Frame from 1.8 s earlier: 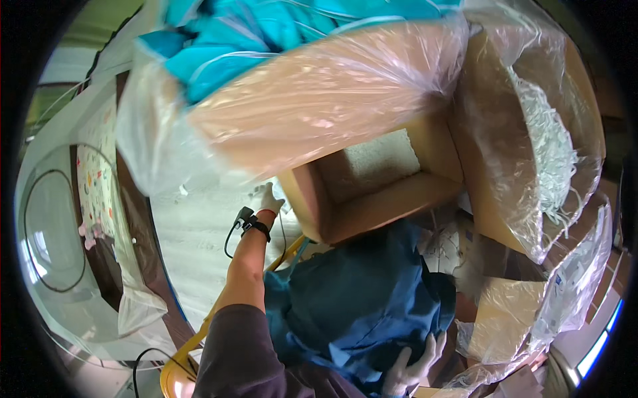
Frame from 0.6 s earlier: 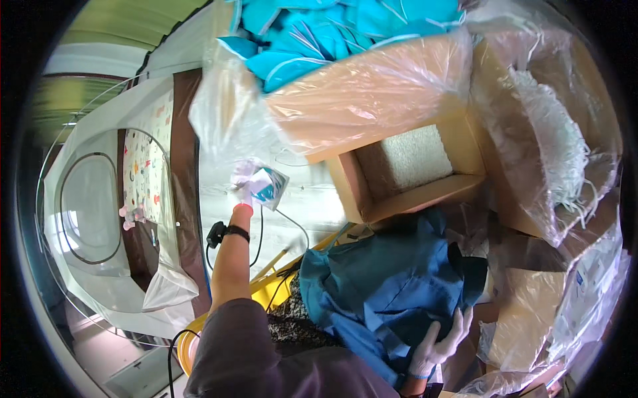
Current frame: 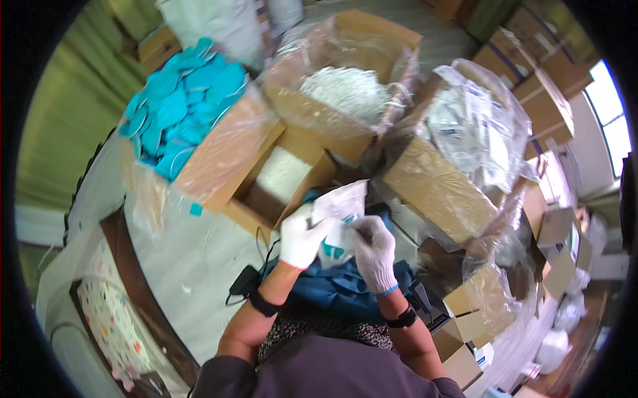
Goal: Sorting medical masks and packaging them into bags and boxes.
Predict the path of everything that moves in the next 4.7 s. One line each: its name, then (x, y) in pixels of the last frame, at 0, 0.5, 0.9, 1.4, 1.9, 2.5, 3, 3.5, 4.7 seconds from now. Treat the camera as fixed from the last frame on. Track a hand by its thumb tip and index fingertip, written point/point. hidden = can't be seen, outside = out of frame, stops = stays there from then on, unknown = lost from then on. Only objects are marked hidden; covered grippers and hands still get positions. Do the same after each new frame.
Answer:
clear and white mask wrapper: (337, 219) (348, 259) (353, 280) (380, 282) (352, 248) (368, 251) (361, 245) (488, 128) hidden
teal folded mask: (337, 242) (340, 270) (350, 280) (349, 265) (348, 248) (364, 253) (348, 251) (300, 200) (335, 200)
white elastic mask straps: hidden (342, 281) (348, 292) (354, 273) (359, 252) (360, 250) (360, 248) (309, 201) (350, 261)
left hand: (326, 217)/(324, 212) (343, 232)/(342, 229) (366, 243)/(360, 243) (406, 332)/(406, 329) (318, 232)/(324, 230) (350, 254)/(346, 251) (344, 252)/(344, 243) (277, 204)/(284, 200) (325, 206)/(325, 201)
right hand: (356, 230)/(359, 224) (444, 187)/(452, 171) (376, 240)/(374, 234) (428, 208)/(423, 215) (372, 273)/(374, 239) (385, 253)/(381, 246) (384, 249)/(378, 239) (496, 154)/(492, 152) (364, 238)/(357, 263)

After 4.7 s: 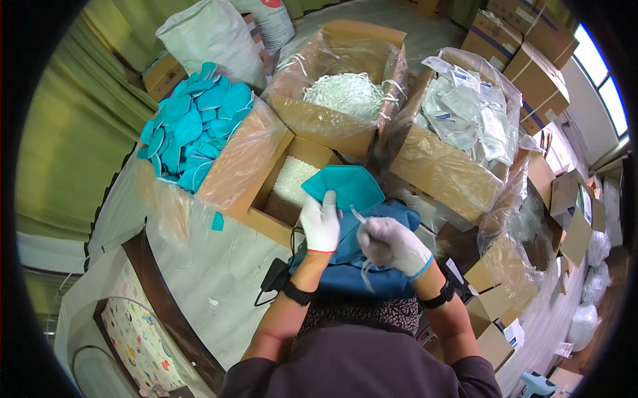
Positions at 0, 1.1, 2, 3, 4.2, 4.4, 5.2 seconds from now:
teal folded mask: (344, 187) (396, 222) (351, 195) (202, 182) (195, 166) hidden hidden
white elastic mask straps: (365, 239) (366, 213) (377, 192) (429, 226) (422, 219) (417, 220) (405, 229)
left hand: (335, 193)/(336, 190) (368, 222)/(376, 232) (366, 197)/(365, 200) (195, 177)/(192, 174) (199, 166)/(188, 166) (304, 189)/(306, 177) (388, 222)/(393, 232)
right hand: (373, 214)/(370, 238) (360, 239)/(358, 211) (385, 184)/(387, 190) (428, 224)/(419, 232) (435, 199)/(425, 208) (429, 195)/(419, 202) (429, 213)/(418, 219)

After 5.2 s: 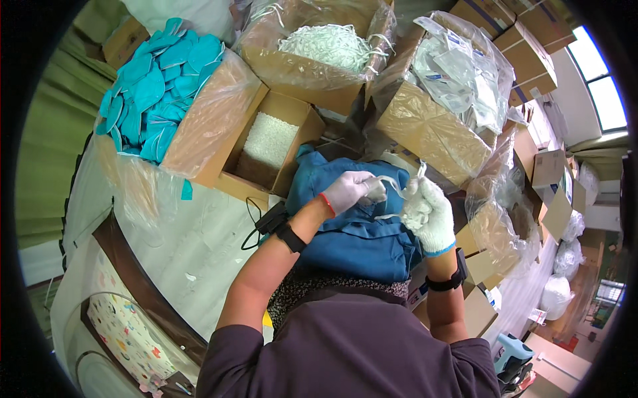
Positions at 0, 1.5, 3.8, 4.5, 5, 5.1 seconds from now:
white elastic mask straps: (401, 193) (404, 281) hidden hidden hidden hidden
dark blue apron cloth: (354, 224) (354, 224) (360, 211) (374, 232) (383, 213) (383, 213)
left hand: (380, 185)/(385, 195) (355, 283)/(344, 287) (338, 275)/(346, 237) (289, 223)/(282, 238) (350, 218)/(359, 180) (351, 221)/(364, 182)
right hand: (429, 178)/(417, 183) (423, 283)/(425, 286) (417, 241)/(419, 231) (440, 311)/(436, 298) (564, 184)/(562, 189) (559, 180)/(561, 187)

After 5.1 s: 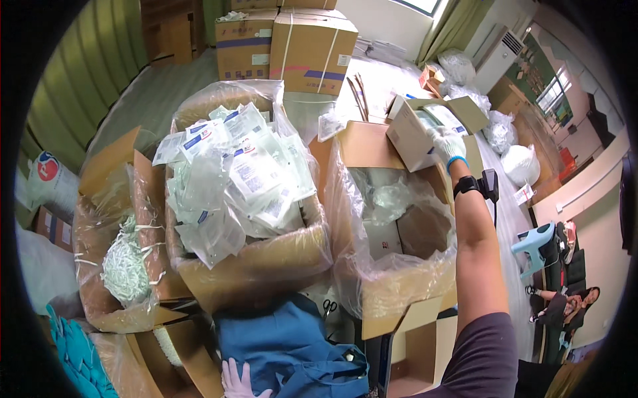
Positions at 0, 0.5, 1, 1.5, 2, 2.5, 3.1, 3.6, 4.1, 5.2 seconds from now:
dark blue apron cloth: (289, 353) (289, 353) (289, 353) (289, 353) (289, 353) (289, 353) (289, 353) (289, 353) (289, 353) (273, 386)
white and blue mask box: (427, 132) (424, 137) (391, 240) (373, 252) (377, 240) (379, 239) stops
left hand: (268, 393)/(244, 365) (268, 388)/(248, 361) (268, 385)/(247, 362) (261, 380)/(239, 359) (254, 379)/(234, 361) (254, 380)/(235, 362) (232, 378)/(207, 361) (239, 373)/(223, 350) (249, 369)/(236, 351) (258, 346)/(246, 331)
right hand: (430, 131)/(438, 131) (428, 151)/(433, 145) (435, 270)/(439, 267) (442, 285)/(435, 283) (457, 254)/(449, 244) (455, 237)/(452, 232) (388, 332)/(381, 331) (336, 326)/(339, 325) (354, 321)/(358, 320) (323, 312)/(327, 313)

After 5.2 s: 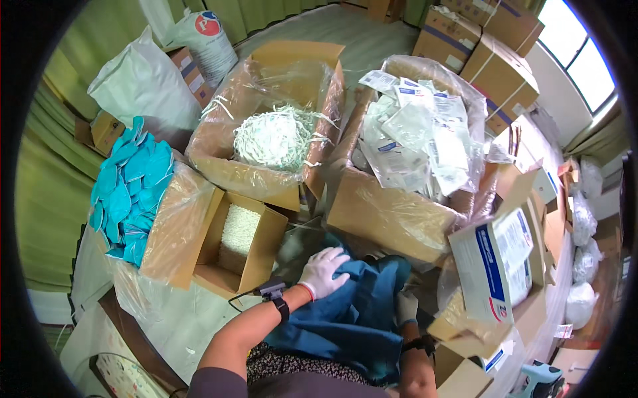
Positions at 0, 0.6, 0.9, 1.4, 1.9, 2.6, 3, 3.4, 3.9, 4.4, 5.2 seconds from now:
dark blue apron cloth: (349, 313) (366, 335) stops
black-handled scissors: hidden (359, 339) (388, 305) (424, 309) (529, 282) (527, 285) (544, 328) hidden hidden hidden hidden
stack of packaged teal masks: (516, 247) (516, 247) (516, 247) (516, 247) (508, 224) (539, 219) (492, 302) (386, 343) (406, 300) (383, 317) (392, 337)
left hand: (350, 276)/(350, 257) (362, 345)/(359, 347) (390, 315)/(393, 322) (433, 318)/(437, 313) (516, 265)/(529, 232) (532, 224)/(531, 211) (500, 297)/(519, 279) (391, 310)/(405, 294) (283, 235)/(297, 235) (356, 317)/(363, 287) (380, 344)/(401, 314)
right hand: (401, 291)/(400, 294) (374, 345)/(374, 337) (414, 348)/(422, 347) (418, 336)/(441, 324) (522, 302)/(537, 294) (520, 305)/(540, 294) (529, 328)/(541, 310) (436, 331)/(439, 324) (456, 309)/(455, 301) (420, 329)/(418, 328) (404, 341)/(408, 335)

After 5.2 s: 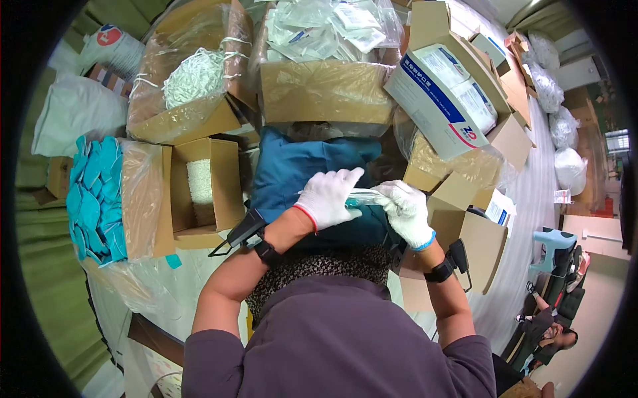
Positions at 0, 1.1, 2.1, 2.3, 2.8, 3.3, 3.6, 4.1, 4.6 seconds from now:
black-handled scissors: hidden (400, 213) (398, 206) (421, 191) (381, 214) (381, 213) (369, 207) (365, 208) (370, 238)
stack of packaged teal masks: (365, 198) (355, 191) (366, 193) (353, 183) (345, 177) stops
left hand: (357, 212)/(361, 170) (369, 189)/(366, 188) (354, 197)/(344, 179) (341, 188)/(337, 183) (324, 185)/(322, 182) (326, 190)/(325, 185) (327, 190)/(324, 184) (327, 188)/(324, 183) (329, 190)/(330, 179)
right hand: (379, 198)/(378, 188) (380, 197)/(376, 188) (385, 189)/(383, 186) (400, 183)/(396, 181) (384, 222)/(373, 205) (362, 219)/(369, 219) (362, 225)/(372, 215) (371, 230)/(373, 219) (360, 257)/(366, 245)

